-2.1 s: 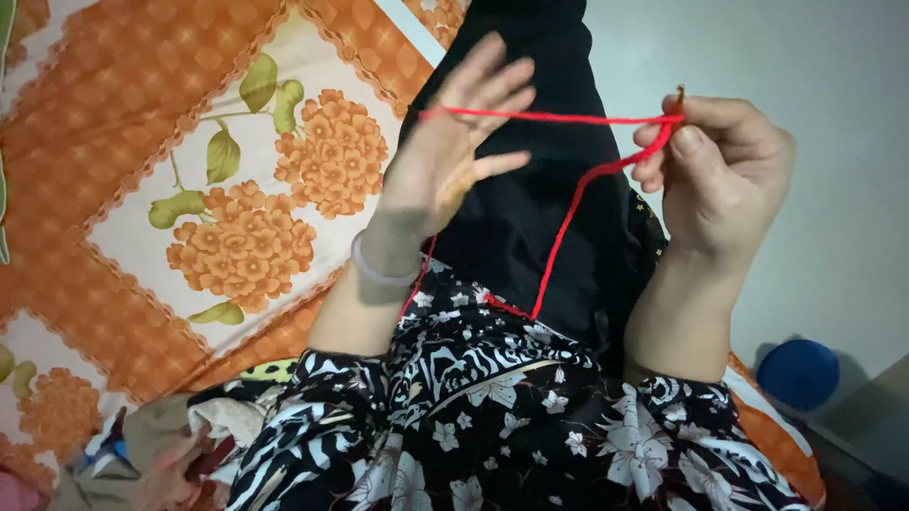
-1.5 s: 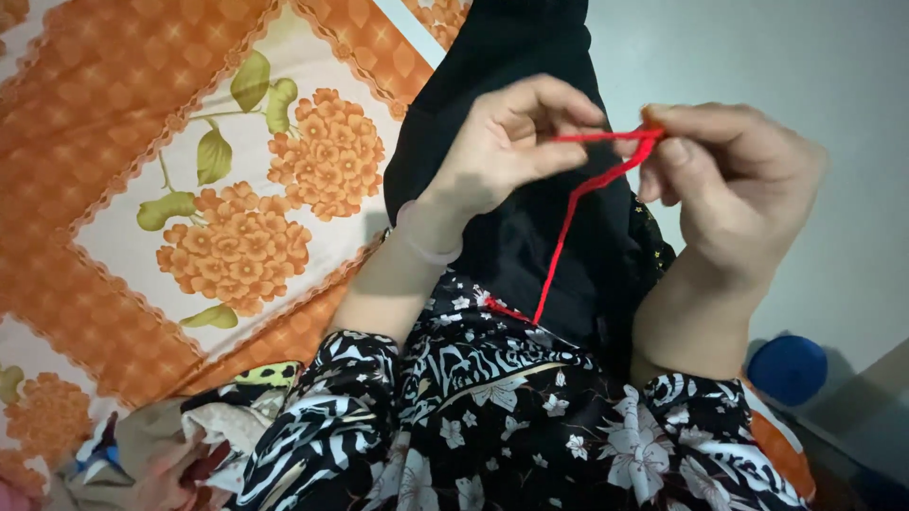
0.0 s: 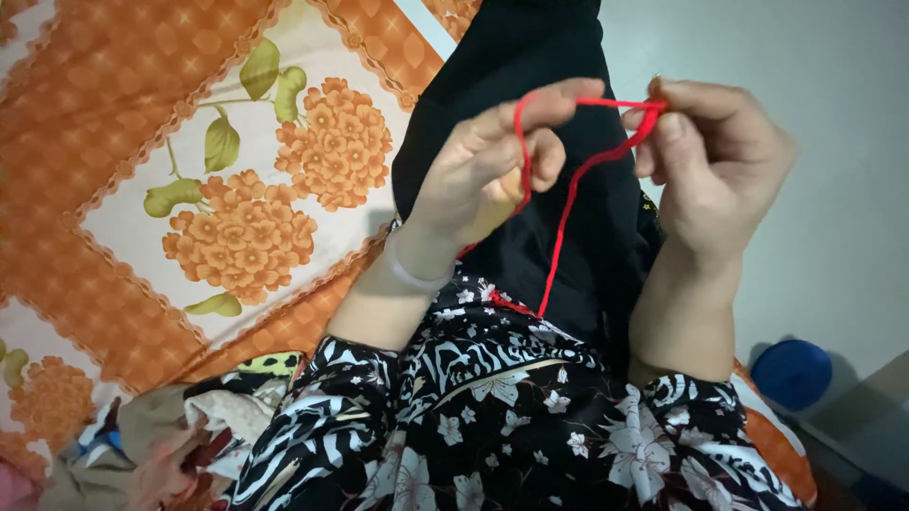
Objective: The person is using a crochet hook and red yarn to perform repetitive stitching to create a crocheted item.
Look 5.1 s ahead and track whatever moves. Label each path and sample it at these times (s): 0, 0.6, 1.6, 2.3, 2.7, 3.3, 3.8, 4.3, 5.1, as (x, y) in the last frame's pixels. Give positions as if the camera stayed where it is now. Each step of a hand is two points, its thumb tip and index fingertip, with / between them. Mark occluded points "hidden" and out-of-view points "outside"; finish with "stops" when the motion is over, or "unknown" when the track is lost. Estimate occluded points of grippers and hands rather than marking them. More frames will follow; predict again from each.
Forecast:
gold crochet hook: (658, 108) (595, 134) (591, 138) (588, 142) (595, 144) (604, 152) (604, 151) (614, 153) (602, 166)
red yarn with crocheted chain: (642, 125) (580, 138) (577, 127) (580, 125) (585, 133) (591, 143) (590, 143) (598, 147) (590, 157)
left hand: (515, 145)/(569, 110) (591, 152)/(561, 63) (573, 138)/(560, 62) (573, 133)/(555, 54) (567, 141)/(574, 74) (579, 149)/(577, 71) (575, 149)/(571, 65) (583, 154)/(590, 83) (569, 152)/(603, 112)
right hand: (668, 111)/(660, 88) (602, 141)/(598, 118) (597, 144)/(593, 108) (590, 157)/(590, 109) (602, 156)/(599, 118) (608, 165)/(606, 133) (608, 164)/(606, 128) (618, 163)/(618, 124) (607, 173)/(603, 148)

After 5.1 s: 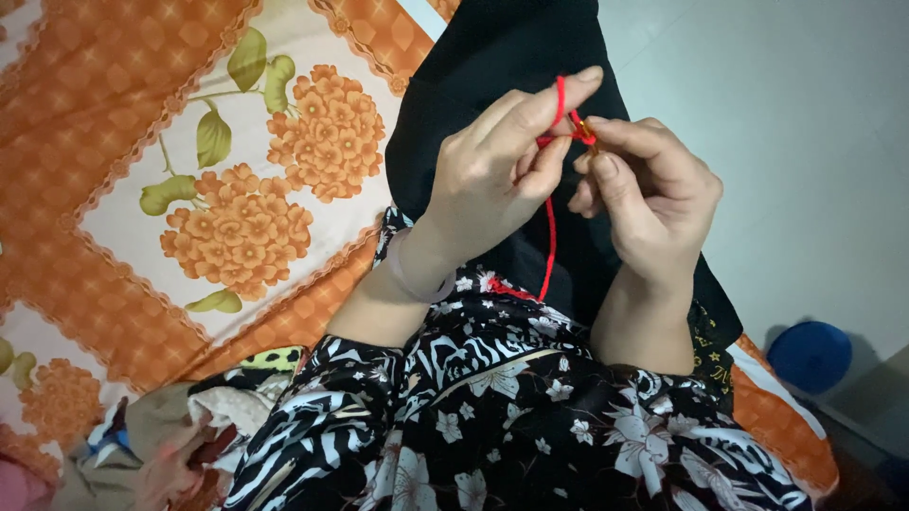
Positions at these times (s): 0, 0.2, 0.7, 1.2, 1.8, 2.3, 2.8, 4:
gold crochet hook: (592, 145) (590, 148) (589, 144) (586, 143) (579, 145) (573, 129) (565, 134) (583, 155)
red yarn with crocheted chain: (579, 135) (580, 139) (582, 127) (567, 129) (562, 130) stops
left hand: (558, 131)/(590, 84) (560, 120)/(587, 91) (563, 125)/(583, 87) (549, 134)/(564, 83) (555, 129)/(557, 77) (554, 119)/(552, 63) (544, 133)/(553, 57) (542, 99)/(533, 67)
right hand: (598, 151)/(594, 124) (593, 153)/(588, 120) (596, 154)/(587, 112) (593, 150)/(585, 115) (592, 150)/(579, 124) (615, 146)/(582, 118) (617, 127)/(571, 121) (583, 155)/(577, 126)

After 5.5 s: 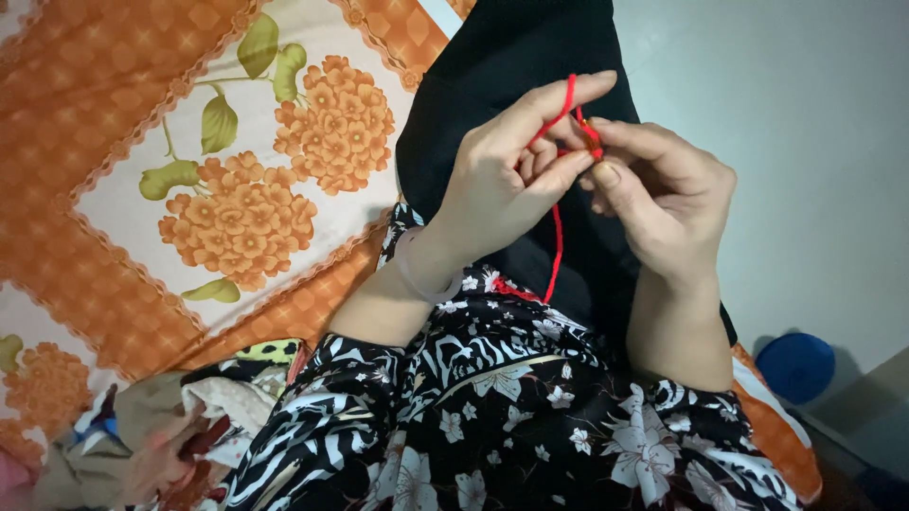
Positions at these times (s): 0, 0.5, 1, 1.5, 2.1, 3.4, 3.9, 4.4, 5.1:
gold crochet hook: (598, 150) (612, 142) (607, 148) (607, 152) (598, 149) (628, 160) (618, 154) (606, 160) (599, 167)
left hand: (588, 154)/(605, 82) (597, 148)/(605, 85) (584, 143)/(607, 95) (578, 136)/(593, 87) (571, 149)/(585, 91) (585, 155)/(603, 107) (591, 149)/(604, 70) (586, 144)/(599, 71) (568, 153)/(615, 113)
right hand: (599, 165)/(599, 127) (622, 157)/(614, 123) (618, 165)/(608, 131) (609, 161)/(612, 128) (617, 166)/(603, 144) (630, 173)/(627, 123) (619, 171)/(616, 123) (610, 173)/(611, 139) (607, 180)/(606, 153)

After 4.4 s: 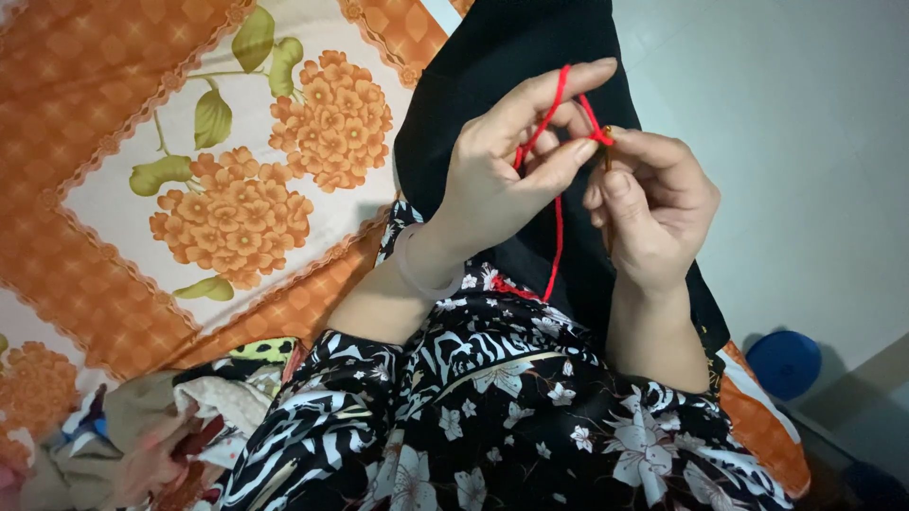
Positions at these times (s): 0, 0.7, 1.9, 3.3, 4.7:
gold crochet hook: (608, 159) (601, 166) (593, 149) (580, 173) (607, 170)
red yarn with crocheted chain: (598, 138) (587, 157) (583, 148) (570, 171) (589, 158)
left hand: (589, 142)/(604, 70) (571, 152)/(619, 111) (572, 151)/(606, 108) (570, 173)/(600, 125) (575, 162)/(607, 119)
right hand: (612, 172)/(613, 138) (609, 178)/(608, 152) (616, 166)/(603, 147) (630, 174)/(593, 169) (617, 180)/(603, 156)

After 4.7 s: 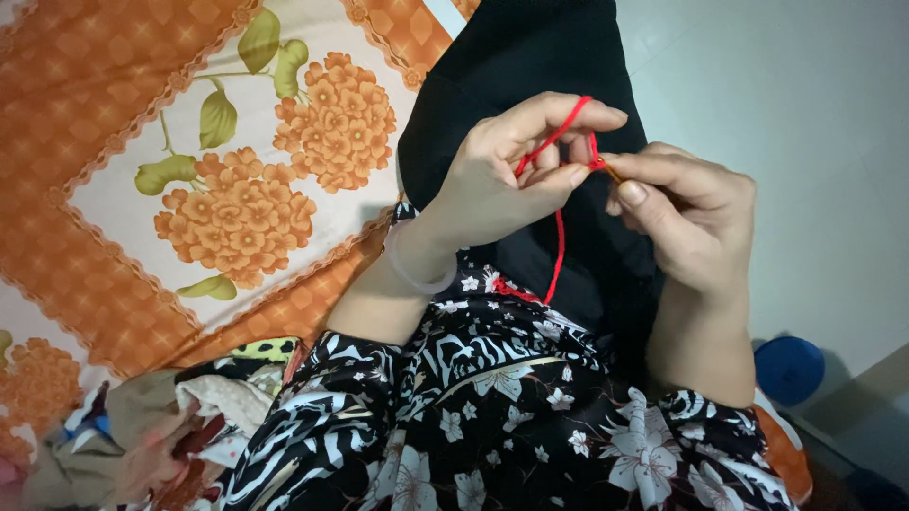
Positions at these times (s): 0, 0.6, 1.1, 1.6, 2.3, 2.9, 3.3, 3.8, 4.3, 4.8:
gold crochet hook: (614, 175) (617, 158) (621, 139) (645, 90) (612, 107) (635, 121) (644, 116) (628, 111) (622, 144) (645, 130)
red yarn with crocheted chain: (595, 163) (607, 134) (617, 139) (636, 96) (598, 99) (621, 105) (627, 104) (616, 102) (610, 134) (630, 113)
left hand: (581, 167)/(614, 125) (565, 139)/(632, 115) (615, 146)/(648, 63) (625, 97)/outside (581, 81)/(647, 17) (594, 108)/(636, 30) (607, 116)/(651, 33) (598, 106)/(646, 18) (611, 125)/(661, 70) (632, 118)/(667, 52)
right hand: (623, 185)/(610, 161) (636, 165)/(614, 146) (626, 161)/(629, 114) (661, 116)/(646, 72) (630, 122)/(616, 91) (641, 137)/(640, 92) (654, 140)/(660, 100) (679, 135)/(646, 103) (668, 165)/(637, 134) (659, 154)/(649, 109)

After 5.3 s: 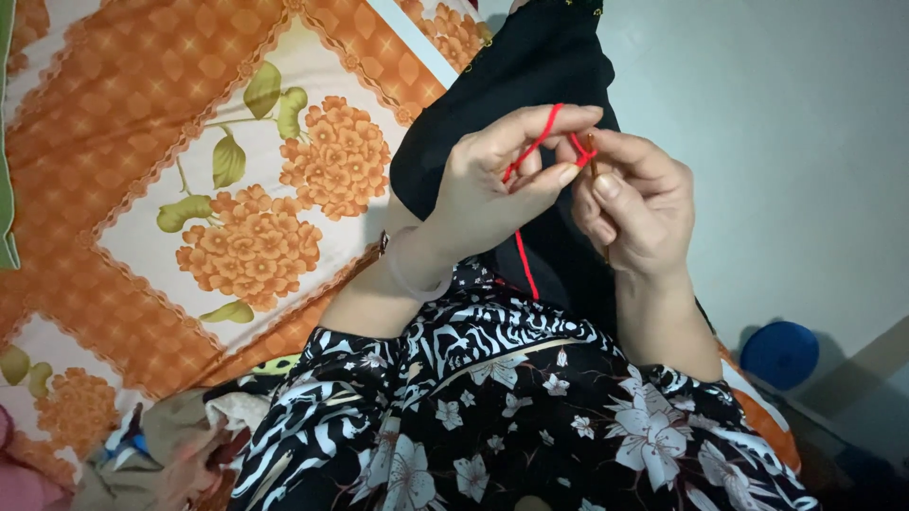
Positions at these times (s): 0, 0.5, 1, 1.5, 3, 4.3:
left hand: (574, 167)/(590, 116) (566, 178)/(586, 153) (565, 166)/(575, 87) (552, 159)/(584, 110) (556, 162)/(552, 83) (565, 164)/(566, 82)
right hand: (599, 182)/(590, 135) (613, 178)/(605, 138) (612, 177)/(606, 140) (593, 183)/(587, 154) (594, 181)/(587, 153) (599, 189)/(590, 142)

